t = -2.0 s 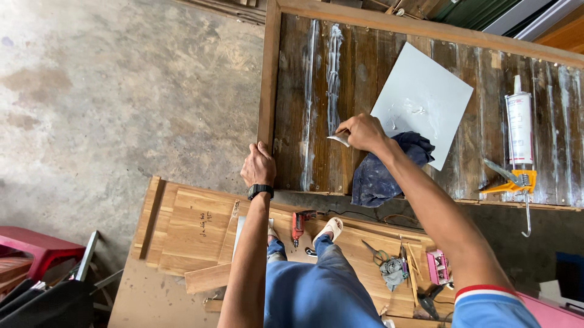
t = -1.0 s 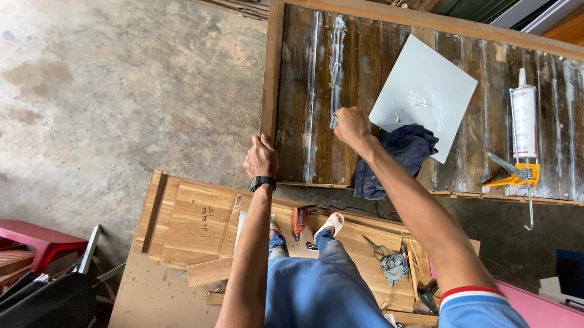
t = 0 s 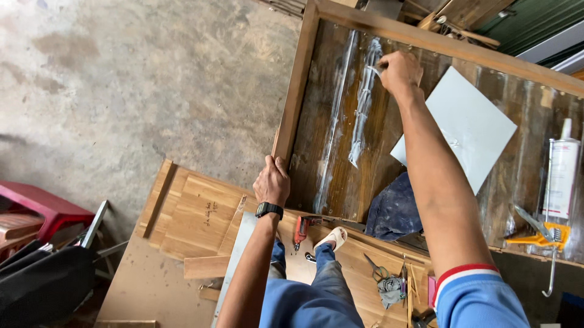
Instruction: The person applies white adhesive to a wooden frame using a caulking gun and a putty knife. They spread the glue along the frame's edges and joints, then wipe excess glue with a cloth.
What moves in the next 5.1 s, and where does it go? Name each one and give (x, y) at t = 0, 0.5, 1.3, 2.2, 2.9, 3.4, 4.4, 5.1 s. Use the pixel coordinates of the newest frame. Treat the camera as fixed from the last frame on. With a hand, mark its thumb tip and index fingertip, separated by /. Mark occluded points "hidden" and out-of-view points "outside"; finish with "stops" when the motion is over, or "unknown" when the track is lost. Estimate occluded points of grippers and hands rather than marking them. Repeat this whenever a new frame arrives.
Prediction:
metal putty knife: (376, 70) (367, 87) (362, 141) (365, 187) (362, 172) (357, 197) (369, 175) (352, 216)
right hand: (387, 71)/(376, 64) (377, 87)/(365, 85) (373, 141)/(359, 137) (371, 176)/(361, 171) (370, 167)/(359, 160) (364, 184)/(360, 182) (379, 163)/(362, 159) (364, 201)/(354, 208)

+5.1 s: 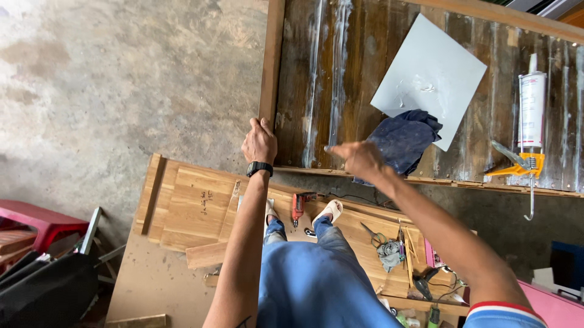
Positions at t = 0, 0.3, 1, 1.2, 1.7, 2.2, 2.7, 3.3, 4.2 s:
metal putty knife: (331, 149) (346, 204) (457, 187) (468, 180) (495, 127) (485, 129) (458, 136) stops
dark blue cloth: (400, 144) (400, 144) (410, 143) (399, 144) (395, 142) (393, 157) (418, 165) (437, 142) (366, 129)
left hand: (262, 120)/(262, 126) (263, 121)/(261, 126) (406, 175)/(409, 137) (383, 168)/(386, 151) (414, 144)/(399, 108) (413, 163)/(422, 145) (442, 184)/(456, 169) (432, 163)/(451, 139) (347, 139)/(356, 129)
right hand: (345, 148)/(337, 156) (352, 197)/(340, 202) (455, 190)/(457, 191) (465, 184)/(468, 185) (498, 125)/(495, 129) (496, 126)/(488, 130) (467, 147)/(475, 140) (483, 184)/(490, 179) (488, 169)/(488, 173)

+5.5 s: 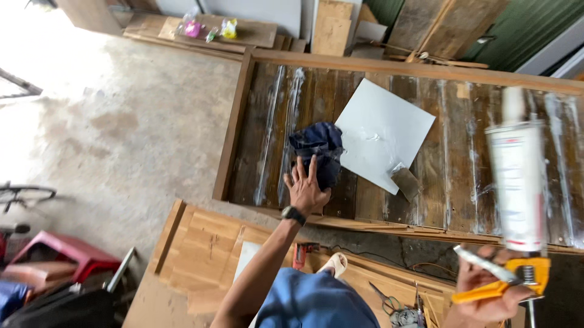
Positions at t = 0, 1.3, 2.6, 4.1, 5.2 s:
yellow caulking gun with white tube: (522, 219) (346, 228) (437, 227) (464, 217) (465, 164)
white plastic nozzle: (513, 105) (265, 173) (343, 169) (329, 139) (327, 171)
left hand: (329, 191)/(314, 155) (268, 172)/(273, 168) (353, 165)/(352, 170) (330, 146)/(330, 147) (323, 175)/(320, 177)
right hand: (524, 292)/(518, 248) (384, 269)/(359, 255) (461, 289)/(464, 260) (461, 274)/(469, 251) (497, 190)/(498, 186)

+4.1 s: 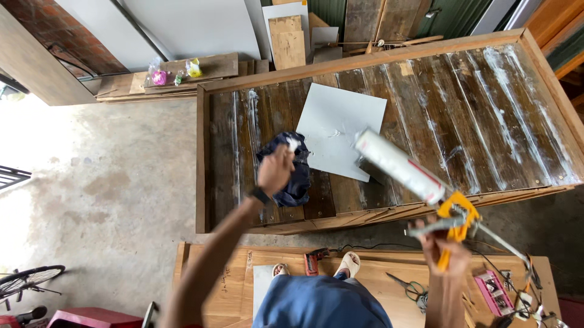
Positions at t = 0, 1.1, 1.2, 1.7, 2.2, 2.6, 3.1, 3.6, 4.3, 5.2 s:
yellow caulking gun with white tube: (423, 184) (420, 134) (421, 133) (419, 129) (413, 105) (412, 102) (407, 108) (423, 160) (400, 177) (412, 193)
white plastic nozzle: (292, 144) (293, 174) (293, 173) (292, 174) (293, 173) (294, 172) (294, 171) (301, 140) (308, 138) (324, 154)
left hand: (289, 151)/(291, 152) (292, 180)/(291, 183) (293, 180)/(291, 181) (292, 180)/(291, 182) (293, 180)/(292, 180) (293, 180)/(292, 180) (293, 178)/(291, 180) (298, 147)/(299, 140) (305, 136)/(307, 141) (323, 151)/(321, 156)
right hand: (437, 239)/(438, 215) (451, 150)/(452, 146) (453, 149)/(453, 150) (452, 144)/(450, 151) (449, 105)/(447, 110) (446, 106)/(444, 107) (436, 117)/(439, 124) (457, 209)/(453, 176) (443, 221)/(434, 194) (450, 241)/(443, 214)

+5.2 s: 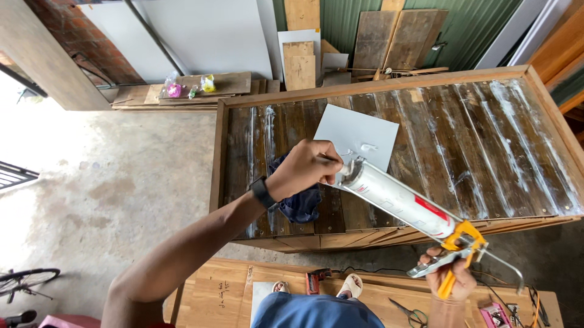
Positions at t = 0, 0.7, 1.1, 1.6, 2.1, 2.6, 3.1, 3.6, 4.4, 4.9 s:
yellow caulking gun with white tube: (422, 213) (408, 222) (410, 217) (403, 220) (412, 232) (399, 232) (425, 244) (441, 243) (475, 236) (493, 181)
white plastic nozzle: (341, 169) (349, 189) (340, 178) (349, 185) (355, 191) (334, 191) (342, 211) (360, 214) (389, 201) (446, 118)
left hand: (341, 166)/(338, 171) (344, 187)/(335, 190) (340, 176)/(339, 184) (351, 175)/(328, 190) (363, 195)/(361, 197) (336, 191)/(341, 192) (356, 209)/(344, 221) (375, 213)/(358, 219) (404, 188)/(391, 195) (349, 159)/(350, 137)
right hand: (459, 262)/(452, 235) (442, 261)/(429, 250) (444, 261)/(434, 240) (433, 264)/(420, 249) (444, 275)/(436, 260) (436, 272)/(424, 255) (471, 285)/(456, 268) (491, 283)/(478, 265) (523, 274)/(506, 256) (523, 224)/(508, 206)

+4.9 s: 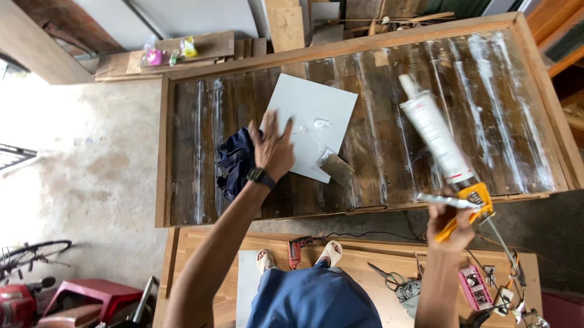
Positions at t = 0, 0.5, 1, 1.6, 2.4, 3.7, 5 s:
metal putty knife: (336, 167) (336, 167) (336, 167) (336, 167) (344, 120) (347, 118) (268, 74)
dark blue cloth: (237, 162) (238, 160) (231, 169) (251, 184) (255, 181) (259, 182) (280, 179)
yellow caulking gun with white tube: (449, 159) (452, 138) (446, 141) stops
white plastic nozzle: (408, 86) (434, 69) (430, 76) stops
left hand: (292, 140)/(291, 116) (273, 175)/(260, 158) (218, 164)/(223, 155) (280, 185)/(273, 164) (283, 186)/(274, 164) (276, 180)/(272, 163) (164, 184)/(170, 193)
right hand: (475, 206)/(465, 186) (447, 176)/(440, 169) (389, 199)/(387, 197) (343, 181)/(372, 169) (347, 121)/(347, 108) (347, 120)/(349, 120) (265, 73)/(272, 71)

